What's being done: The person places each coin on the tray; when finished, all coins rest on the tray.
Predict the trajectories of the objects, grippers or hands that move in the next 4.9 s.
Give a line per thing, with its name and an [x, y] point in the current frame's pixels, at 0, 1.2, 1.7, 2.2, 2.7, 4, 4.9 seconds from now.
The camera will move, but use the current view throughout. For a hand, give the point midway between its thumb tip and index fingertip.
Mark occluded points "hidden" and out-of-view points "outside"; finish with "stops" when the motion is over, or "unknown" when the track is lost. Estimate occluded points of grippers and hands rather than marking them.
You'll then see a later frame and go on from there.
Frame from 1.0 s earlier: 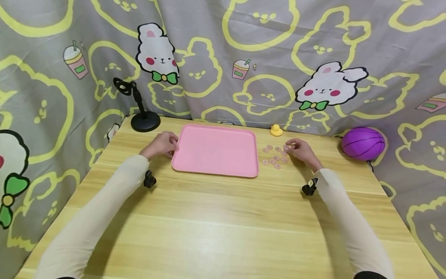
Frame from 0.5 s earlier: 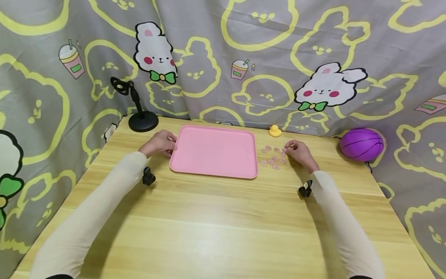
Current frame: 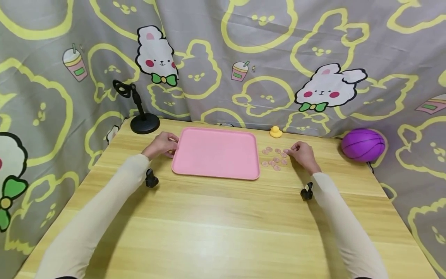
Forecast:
small round coin: [286, 151] [241, 142] [223, 141] [213, 139] [209, 137] stops
right hand: [291, 151] [244, 137] [224, 136] [214, 137] [213, 136] [233, 132] [288, 153]

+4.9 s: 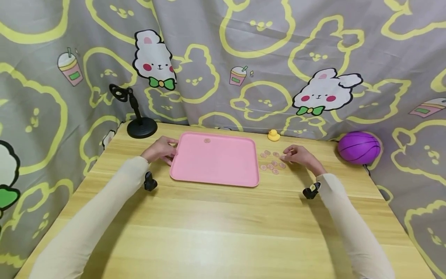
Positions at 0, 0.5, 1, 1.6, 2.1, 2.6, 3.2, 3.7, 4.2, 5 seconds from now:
small round coin: [282, 158] [283, 158] [276, 153] [247, 141] [220, 143] [208, 146] stops
right hand: [286, 156] [286, 158] [280, 151] [251, 141] [220, 142] [209, 147] [207, 147] [208, 148] [214, 144] [256, 141]

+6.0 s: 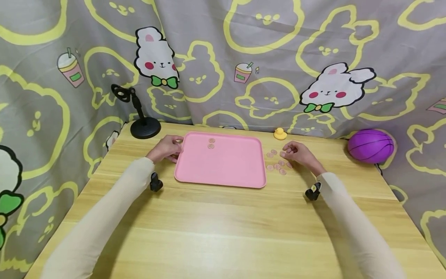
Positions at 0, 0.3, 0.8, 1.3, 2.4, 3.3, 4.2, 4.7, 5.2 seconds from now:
small round coin: [282, 154] [283, 154] [277, 150] [255, 151] [213, 152] stops
right hand: [284, 153] [285, 154] [280, 147] [259, 144] [214, 151] [213, 154] [216, 153] [247, 145] [279, 146]

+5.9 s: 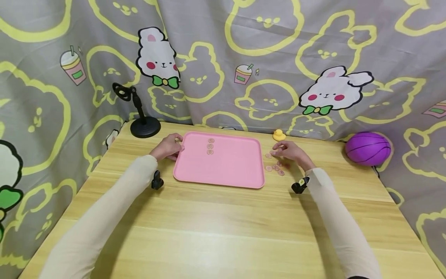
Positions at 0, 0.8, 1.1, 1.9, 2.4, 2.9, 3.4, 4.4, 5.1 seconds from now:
small round coin: [273, 153] [274, 152] [274, 152] [246, 151] [224, 158] [213, 159] stops
right hand: [275, 152] [274, 153] [278, 151] [248, 146] [225, 155] [215, 156] [212, 159] [212, 161] [222, 156]

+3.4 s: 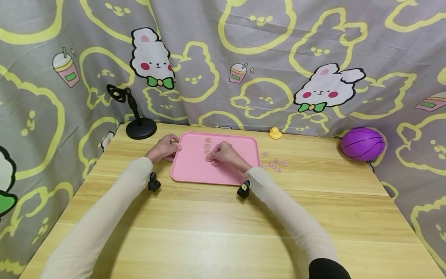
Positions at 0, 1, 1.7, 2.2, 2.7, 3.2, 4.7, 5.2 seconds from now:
small round coin: [265, 154] [265, 154] [265, 154] [265, 154] [265, 154] [266, 156] [269, 155] [243, 151]
right hand: [209, 159] [209, 161] [218, 155] [251, 145] [270, 150] [266, 155] [270, 154] [244, 151]

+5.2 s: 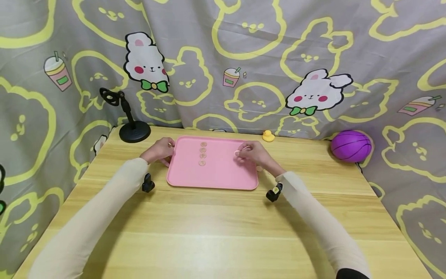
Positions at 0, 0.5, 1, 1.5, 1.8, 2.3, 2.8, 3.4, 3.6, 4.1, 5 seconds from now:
small round coin: [237, 153] [207, 167] [204, 170] stops
small round coin: [259, 168] [259, 168] [259, 168] [259, 168] [259, 168] [259, 168] [259, 168] [260, 166] [261, 166] [256, 154] [224, 149]
right hand: [238, 154] [209, 167] [205, 170] [205, 168] [220, 161] [254, 153] [261, 164] [261, 167] [262, 167] [258, 153] [224, 148]

